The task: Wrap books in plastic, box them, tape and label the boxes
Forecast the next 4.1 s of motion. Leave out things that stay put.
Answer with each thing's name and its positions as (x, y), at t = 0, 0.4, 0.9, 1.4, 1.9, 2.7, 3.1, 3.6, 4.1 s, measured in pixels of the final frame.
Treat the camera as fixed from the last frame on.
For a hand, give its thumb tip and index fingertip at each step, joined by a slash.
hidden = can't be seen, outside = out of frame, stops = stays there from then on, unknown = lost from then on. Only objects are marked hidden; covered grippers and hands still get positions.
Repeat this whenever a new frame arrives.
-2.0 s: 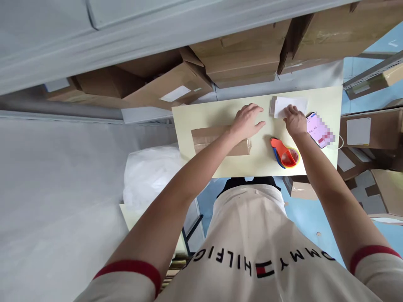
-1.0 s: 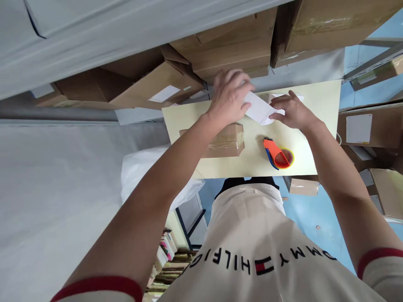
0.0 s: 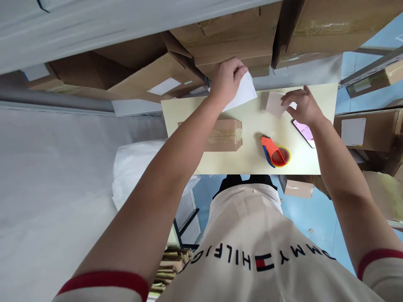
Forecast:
white adhesive label: (242, 91) (254, 105) (222, 132) (203, 134) (186, 139) (178, 141) (176, 144) (176, 145) (150, 155)
left hand: (247, 69)/(248, 77) (257, 86)/(257, 94) (216, 140)/(213, 141) (194, 144)/(195, 145) (192, 151)/(196, 150) (188, 150)/(196, 148) (183, 155)/(194, 151) (185, 156)/(191, 156) (167, 166)/(177, 168)
right hand: (282, 106)/(278, 103) (255, 110)/(259, 84) (222, 142)/(220, 120) (195, 155)/(185, 144) (189, 152)/(194, 143) (181, 158)/(189, 145) (182, 157)/(189, 145) (181, 161)/(187, 148) (162, 170)/(173, 159)

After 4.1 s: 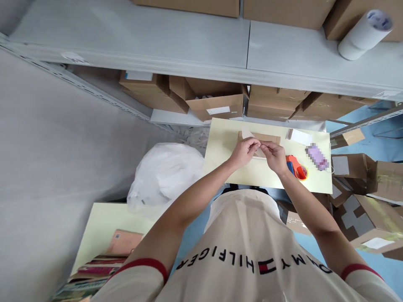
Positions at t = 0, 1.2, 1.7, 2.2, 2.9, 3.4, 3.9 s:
white adhesive label: (248, 137) (272, 144) (260, 139) (251, 129) (258, 134) (258, 151) (259, 142)
white label backing paper: hidden (250, 128) (227, 136) hidden hidden hidden hidden
left hand: (260, 144)/(259, 149) (252, 146)/(248, 149) (215, 131)/(209, 132) unknown
right hand: (259, 145)/(255, 144) (274, 143)/(275, 146) (272, 142)/(276, 145) (262, 135)/(265, 140) (266, 145)/(267, 136) (269, 150)/(268, 155) (267, 144)/(266, 146)

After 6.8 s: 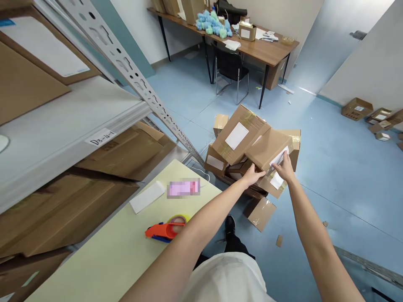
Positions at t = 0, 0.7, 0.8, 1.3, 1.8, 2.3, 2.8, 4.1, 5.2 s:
white adhesive label: (278, 159) (268, 188) (268, 188) hidden hidden hidden hidden hidden hidden
small taped cardboard box: (268, 149) (248, 190) (248, 190) hidden hidden hidden hidden hidden hidden
left hand: (267, 173)/(261, 161) (159, 221)/(142, 204) (112, 273)/(98, 256) outside unknown
right hand: (272, 163)/(284, 150) (167, 210)/(163, 188) (123, 252)/(120, 226) outside unknown

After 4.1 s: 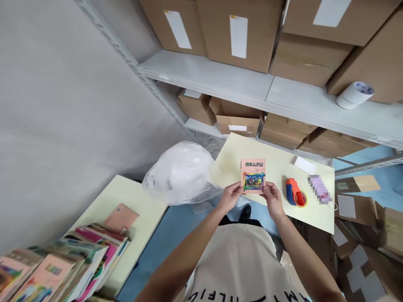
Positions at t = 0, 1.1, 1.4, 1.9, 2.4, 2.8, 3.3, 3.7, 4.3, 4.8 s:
pink book with colorful cover picture: (253, 176) (267, 164) (273, 162) (273, 163) (275, 162) (279, 166) (282, 167) (289, 164) (269, 155) (238, 151)
left hand: (247, 187)/(249, 184) (255, 172)/(255, 172) (259, 167)/(255, 168) (260, 169)/(261, 169) (261, 169)/(260, 172) (263, 173)/(262, 173) (265, 172)/(262, 170) (271, 167)/(270, 168) (257, 159)/(256, 161) (233, 157)/(234, 155)
right hand: (264, 186)/(263, 186) (282, 156)/(281, 159) (287, 159)/(285, 155) (284, 156)/(284, 157) (290, 160)/(288, 160) (292, 160)/(291, 159) (297, 160)/(289, 157) (297, 156)/(292, 157) (280, 164)/(276, 158) (244, 156)/(246, 159)

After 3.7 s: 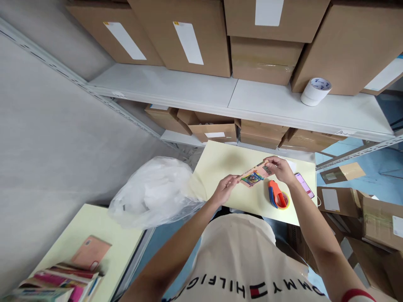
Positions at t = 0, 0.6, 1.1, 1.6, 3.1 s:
pink book with colorful cover picture: (255, 174) (235, 167) (212, 164) (212, 166) (215, 154)
left hand: (239, 179)/(241, 179) (225, 172)/(228, 173) (207, 170)/(209, 167) (209, 178)/(209, 172) (219, 172)/(220, 168)
right hand: (264, 164)/(262, 164) (249, 175)/(248, 166) (219, 167)/(223, 168) (219, 172)/(222, 172) (239, 175)/(241, 174)

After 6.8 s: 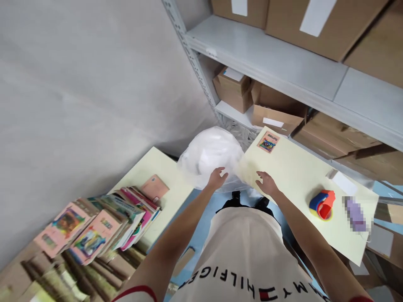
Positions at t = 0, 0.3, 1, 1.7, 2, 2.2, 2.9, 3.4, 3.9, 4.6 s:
translucent white plastic sheet: hidden hidden (210, 167) (219, 153) (234, 164) (257, 172) (287, 179) (280, 179) (279, 178) (279, 176)
left hand: (227, 173)/(226, 168) (216, 166)/(213, 160) (210, 167)/(207, 159) (197, 149)/(199, 149) (215, 147)/(212, 136) (229, 151)/(231, 146) (273, 182)/(276, 171) (271, 186)/(265, 173) (266, 184)/(262, 167) (261, 147)/(260, 145)
right hand: (257, 180)/(254, 172) (232, 178)/(228, 172) (220, 168)/(218, 167) (246, 140)/(252, 136) (261, 158)/(268, 151) (297, 166)/(294, 169) (304, 194)/(311, 188) (284, 198)/(290, 187) (287, 196)/(292, 187) (266, 151)/(267, 149)

